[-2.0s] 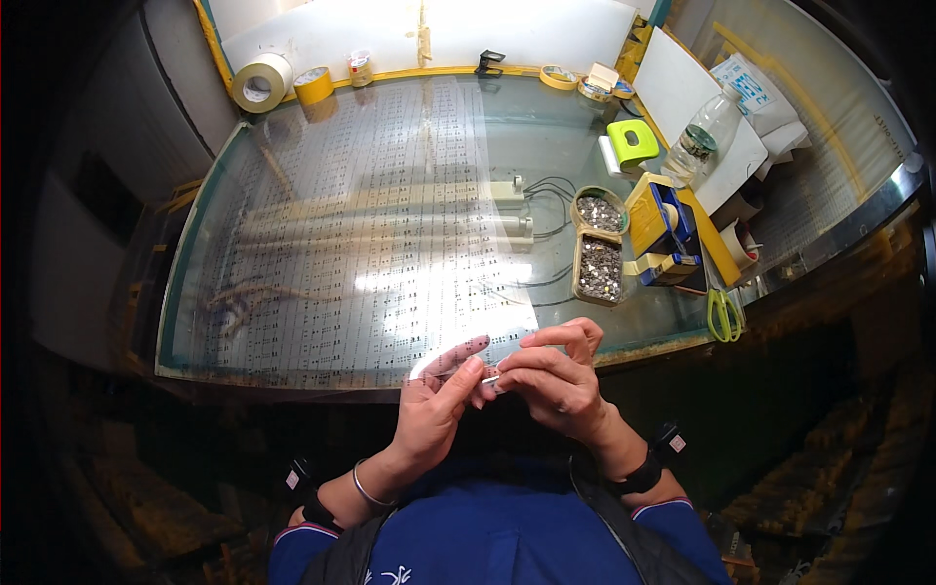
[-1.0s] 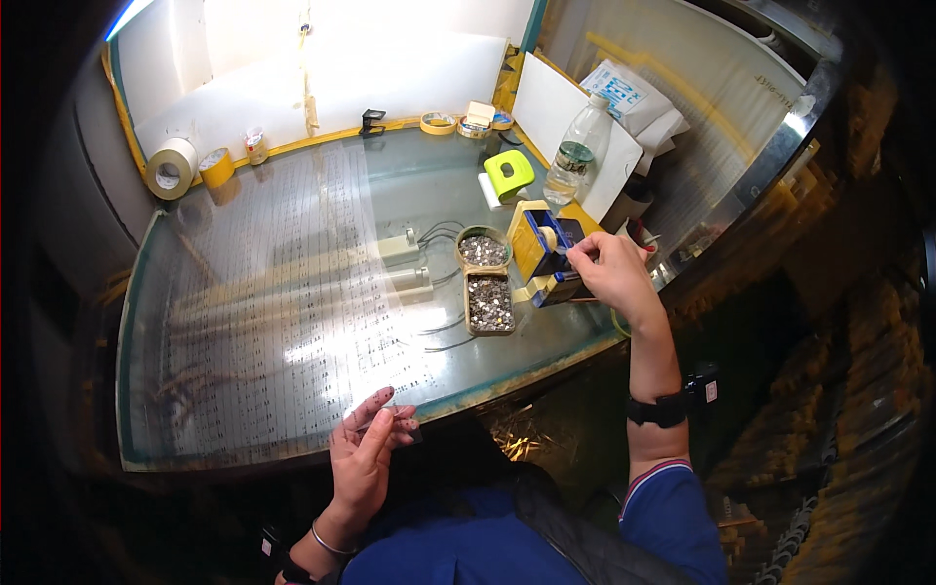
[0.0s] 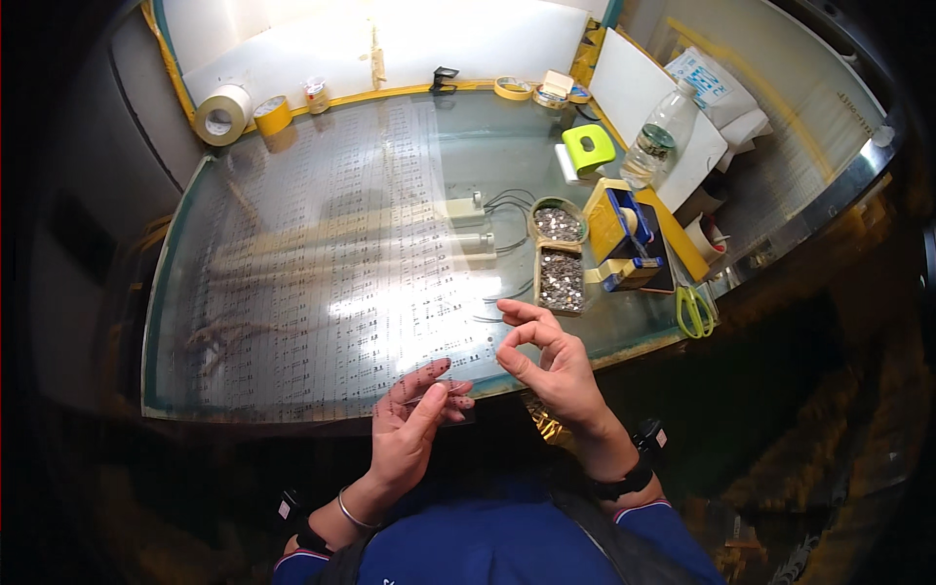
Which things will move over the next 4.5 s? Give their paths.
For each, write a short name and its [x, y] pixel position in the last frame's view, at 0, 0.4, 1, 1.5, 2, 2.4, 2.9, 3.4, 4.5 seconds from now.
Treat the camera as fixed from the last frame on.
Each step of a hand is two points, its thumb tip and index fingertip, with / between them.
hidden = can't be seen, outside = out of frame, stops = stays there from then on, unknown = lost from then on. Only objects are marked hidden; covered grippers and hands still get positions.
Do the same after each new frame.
transparent printed film sheet: [341, 260] [341, 262] [340, 262] [344, 260] [348, 258] [345, 259] [342, 260] [338, 279] [336, 270]
piece of clear tape: hidden hidden hidden hidden [634, 243] [641, 243] [533, 344] [470, 404] [453, 396]
right hand: [499, 359]/[501, 352] [496, 342]/[495, 338] [514, 315]/[516, 302] [506, 325]/[498, 320] [647, 246]/[652, 240] [649, 251]/[654, 252] [541, 356]/[552, 346] [476, 410]/[482, 403] [462, 401]/[465, 428]

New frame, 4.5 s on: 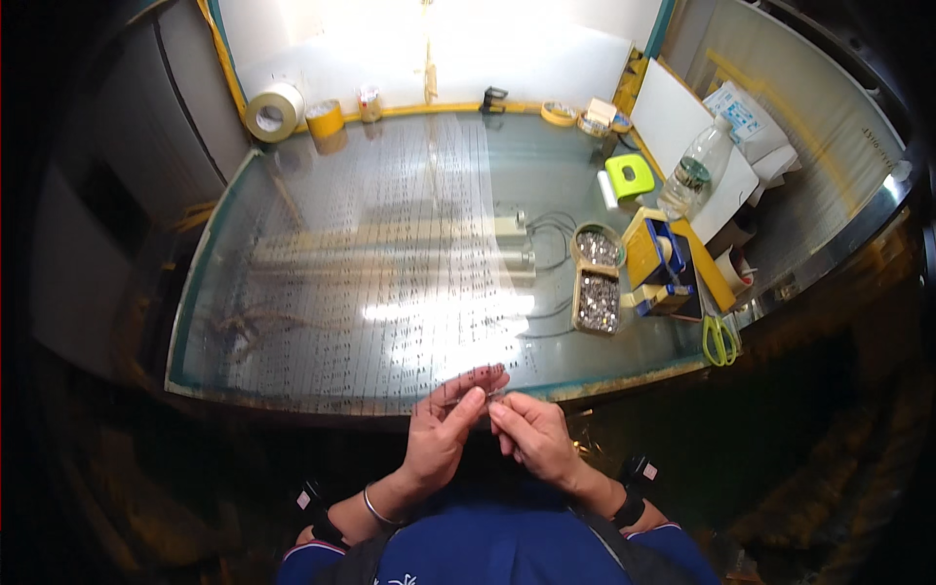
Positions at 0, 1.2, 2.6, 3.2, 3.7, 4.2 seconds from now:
transparent printed film sheet: [389, 272] [295, 285] [180, 369] hidden hidden hidden
joined tins of small metal pieces: [597, 281] [554, 244] hidden hidden hidden hidden
left hand: [475, 394]/[490, 371] [184, 438]/[191, 430] [152, 484]/[156, 471] outside outside unknown
right hand: [498, 407]/[496, 433] [537, 289]/[538, 286] [417, 187]/[419, 168] [376, 196]/[375, 186] [372, 192]/[374, 188] [372, 189]/[374, 185]

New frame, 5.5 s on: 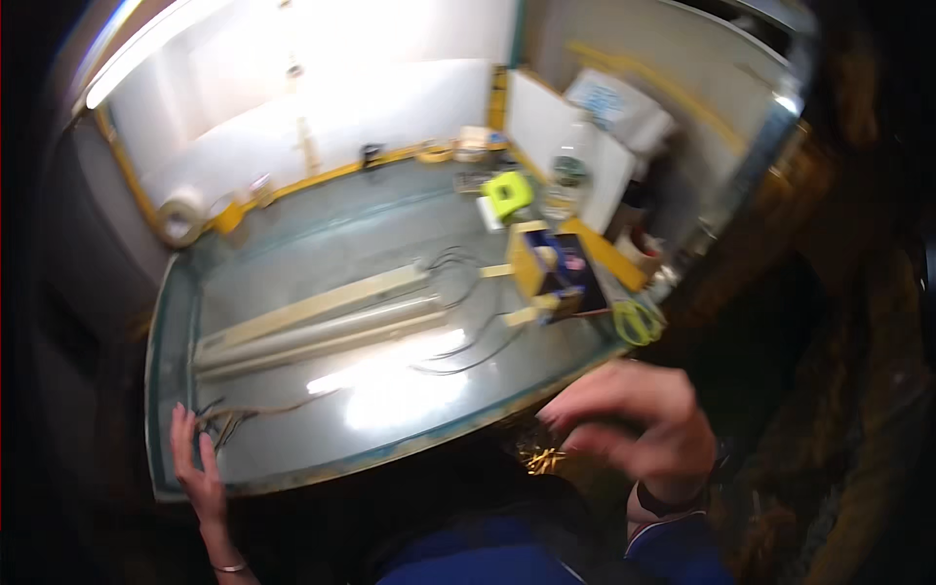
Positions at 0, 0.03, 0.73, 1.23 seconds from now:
green-handled scissors: [632, 316] [632, 316] [650, 313] [658, 316]
left hand: [201, 431]/[190, 406] [227, 426]/[216, 398] [297, 422]/[267, 386] [301, 429]/[262, 392]
right hand: [577, 427]/[566, 402] [635, 392]/[632, 373] [659, 329]/[664, 314] [672, 324]/[653, 312]

